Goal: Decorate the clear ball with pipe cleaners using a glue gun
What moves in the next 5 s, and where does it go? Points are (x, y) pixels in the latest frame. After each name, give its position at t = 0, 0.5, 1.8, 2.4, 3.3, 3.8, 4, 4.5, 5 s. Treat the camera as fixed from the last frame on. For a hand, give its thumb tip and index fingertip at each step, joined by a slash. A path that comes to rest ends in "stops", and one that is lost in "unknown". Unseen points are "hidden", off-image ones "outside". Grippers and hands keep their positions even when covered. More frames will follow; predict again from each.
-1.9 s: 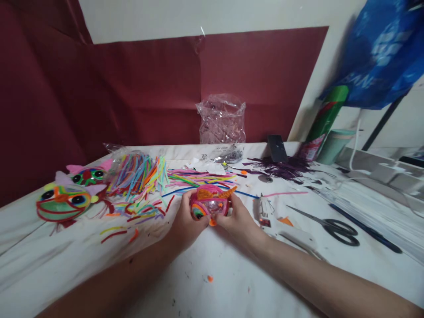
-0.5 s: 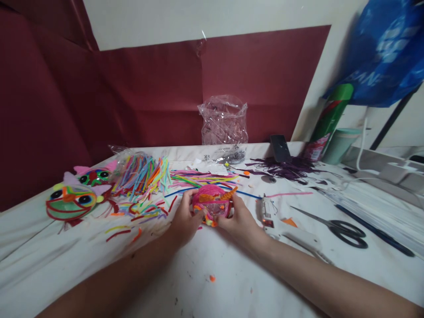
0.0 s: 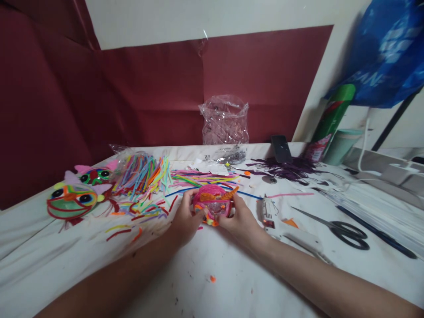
left hand: (206, 209)/(201, 194) (207, 209)/(201, 194) (206, 213)/(200, 194) (214, 218)/(202, 193) (217, 216)/(200, 189) (214, 214)/(199, 186) (212, 215)/(197, 185) (209, 233)/(187, 200) (205, 223)/(189, 186)
right hand: (219, 215)/(220, 199) (218, 214)/(220, 199) (215, 214)/(220, 200) (219, 214)/(221, 199) (218, 215)/(220, 199) (216, 214)/(220, 197) (217, 215)/(221, 196) (217, 224)/(227, 191) (217, 220)/(226, 187)

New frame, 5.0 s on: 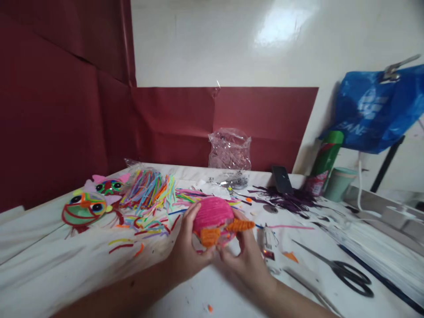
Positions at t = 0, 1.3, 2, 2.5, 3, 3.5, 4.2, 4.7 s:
left hand: (209, 244)/(199, 205) (212, 237)/(206, 213) (213, 239)/(208, 213) (208, 235)/(206, 212) (209, 234)/(204, 207) (208, 235)/(205, 211) (212, 241)/(204, 211) (211, 243)/(204, 210)
right hand: (221, 242)/(231, 211) (224, 236)/(225, 220) (223, 238)/(227, 221) (229, 231)/(227, 223) (228, 232)/(226, 223) (229, 233)/(226, 224) stops

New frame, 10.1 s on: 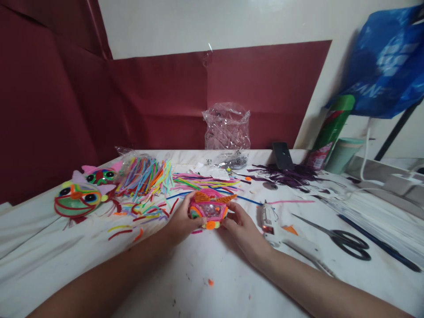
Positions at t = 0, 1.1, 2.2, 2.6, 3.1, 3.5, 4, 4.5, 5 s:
left hand: (208, 220)/(199, 192) (209, 219)/(202, 194) (205, 206)/(200, 194) (207, 213)/(199, 195) (201, 204)/(201, 193) (194, 195)/(195, 194) (178, 190)/(178, 196) (210, 225)/(202, 192) (214, 225)/(202, 192)

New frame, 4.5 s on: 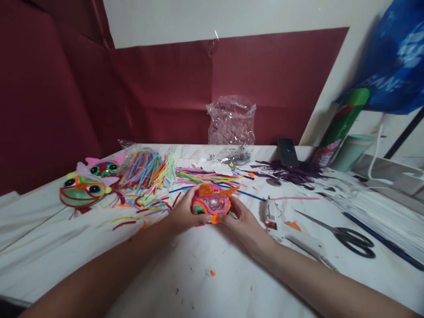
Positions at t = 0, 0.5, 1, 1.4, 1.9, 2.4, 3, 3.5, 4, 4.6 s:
clear ball decorated with pink pipe cleaners and orange ears: (211, 202) (213, 204) (214, 205) (217, 209) stops
left hand: (213, 218)/(205, 186) (216, 219)/(205, 186) (216, 222)/(207, 186) (215, 223)/(207, 188) (216, 233)/(206, 190) (211, 220)/(203, 194) (194, 196)/(189, 206) (192, 199)/(189, 204) (193, 197)/(188, 205) (195, 202)/(193, 200)
right hand: (218, 214)/(217, 197) (220, 215)/(219, 196) (222, 218)/(220, 201) (219, 220)/(221, 205) stops

